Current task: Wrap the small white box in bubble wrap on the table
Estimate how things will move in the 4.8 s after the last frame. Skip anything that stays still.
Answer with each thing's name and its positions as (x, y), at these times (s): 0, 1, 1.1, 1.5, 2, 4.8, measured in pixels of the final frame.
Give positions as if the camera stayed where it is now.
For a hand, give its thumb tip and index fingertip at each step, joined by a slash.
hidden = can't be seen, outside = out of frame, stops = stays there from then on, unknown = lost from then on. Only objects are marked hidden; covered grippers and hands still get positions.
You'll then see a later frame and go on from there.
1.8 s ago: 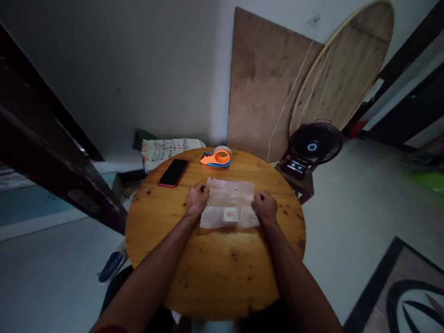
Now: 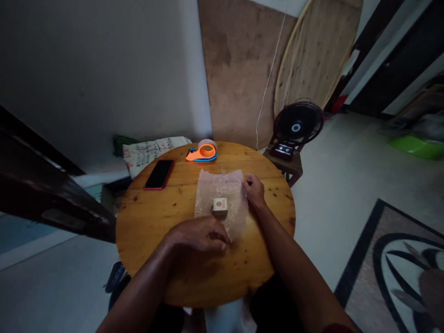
small white box: (220, 207) (220, 207) (220, 207) (221, 205) (223, 208) (257, 182)
pinkish bubble wrap sheet: (221, 203) (221, 202) (221, 201) (222, 198) (221, 201) (212, 198)
left hand: (225, 248)/(231, 249) (224, 219)/(227, 192) (221, 218)/(226, 193) (221, 211)/(224, 203) (224, 218)/(227, 194) (233, 223)/(235, 199)
right hand: (246, 182)/(245, 178) (246, 182)/(244, 179) (246, 182)/(244, 178) (246, 182)/(245, 177) (246, 182)/(245, 178) (212, 194)/(212, 192)

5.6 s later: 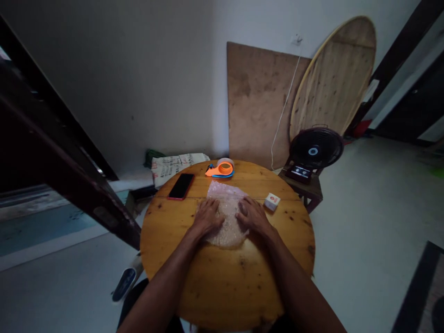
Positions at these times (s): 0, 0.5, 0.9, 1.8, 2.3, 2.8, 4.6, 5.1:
small white box: (272, 202) (272, 202) (272, 202) (272, 202) (272, 202) (272, 202) (228, 211) (237, 204)
left hand: (222, 217)/(221, 204) (224, 217)/(226, 204) (235, 231)/(231, 211) stops
right hand: (238, 215)/(239, 204) (238, 212)/(238, 204) (243, 207)/(239, 203) (244, 205)/(240, 202) (245, 206)/(240, 202) (244, 206)/(241, 202) (229, 212)/(224, 207) (237, 209)/(237, 201)

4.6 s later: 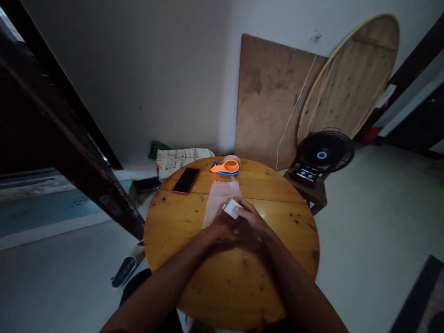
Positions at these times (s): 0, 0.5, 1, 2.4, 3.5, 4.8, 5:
small white box: (233, 209) (242, 203) (238, 209) (237, 210) (246, 219) stops
pinkish bubble wrap sheet: hidden (234, 215) (233, 214) (233, 214) (239, 218) (241, 204) (241, 204)
right hand: (235, 210)/(230, 205) (243, 208)/(242, 199) (242, 216)/(238, 203) (240, 218)/(236, 204) (250, 204)/(245, 198) (250, 207)/(248, 204) (250, 208)/(249, 207)

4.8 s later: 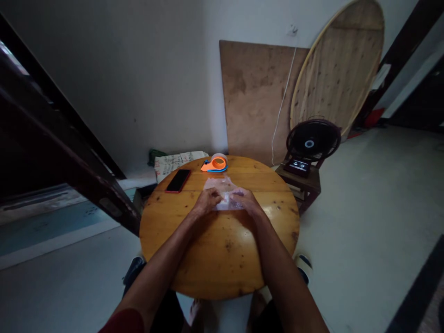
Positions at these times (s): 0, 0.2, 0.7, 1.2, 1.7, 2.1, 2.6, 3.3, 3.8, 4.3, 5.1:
pinkish bubble wrap sheet: (224, 195) (223, 195) (222, 201) (222, 201) (219, 200) (217, 200) (215, 201) (218, 201) (221, 200) (224, 200) (227, 199)
left hand: (221, 198)/(220, 199) (222, 198)/(220, 199) (221, 204)/(219, 205) (221, 203)/(219, 203) (222, 202)/(220, 202) (212, 205)/(212, 198) (206, 208)/(198, 201) (215, 208)/(209, 208) (217, 203)/(214, 204) (219, 207)/(221, 206) (223, 209)/(225, 205)
right hand: (231, 197)/(231, 195) (231, 197)/(231, 197) (231, 203)/(231, 203) (232, 203)/(231, 200) (223, 207)/(222, 204) (222, 206)/(222, 205) (222, 206)/(222, 204) (222, 206)/(222, 204) (222, 206)/(221, 204) (226, 204)/(221, 198) (235, 204)/(233, 200)

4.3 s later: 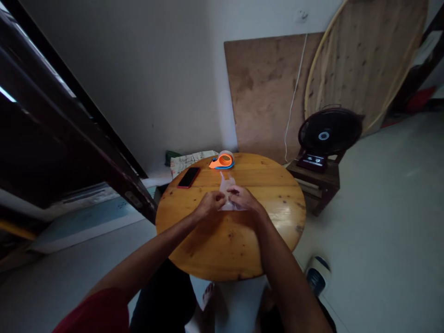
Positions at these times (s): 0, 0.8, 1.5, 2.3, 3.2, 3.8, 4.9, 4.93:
right hand: (230, 197)/(226, 193) (239, 198)/(237, 195) (243, 200)/(249, 192) unknown

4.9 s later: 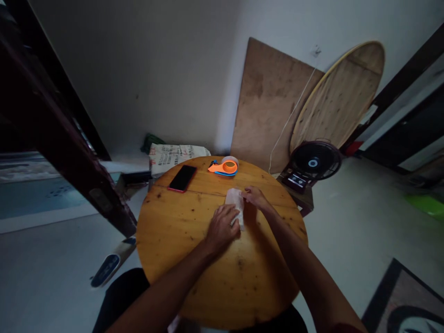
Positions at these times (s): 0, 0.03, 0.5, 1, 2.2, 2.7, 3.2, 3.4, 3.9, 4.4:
pinkish bubble wrap sheet: (235, 206) (235, 206) (235, 205) (236, 204) (235, 221) (233, 225) (235, 232) stops
left hand: (235, 221)/(241, 214) (235, 221)/(241, 215) (235, 222)/(241, 217) (236, 221)/(240, 215) (229, 222)/(234, 217) (229, 229)/(236, 218) (237, 231)/(237, 229) (236, 223)/(235, 223) (235, 233)/(237, 220) (236, 228)/(237, 222)

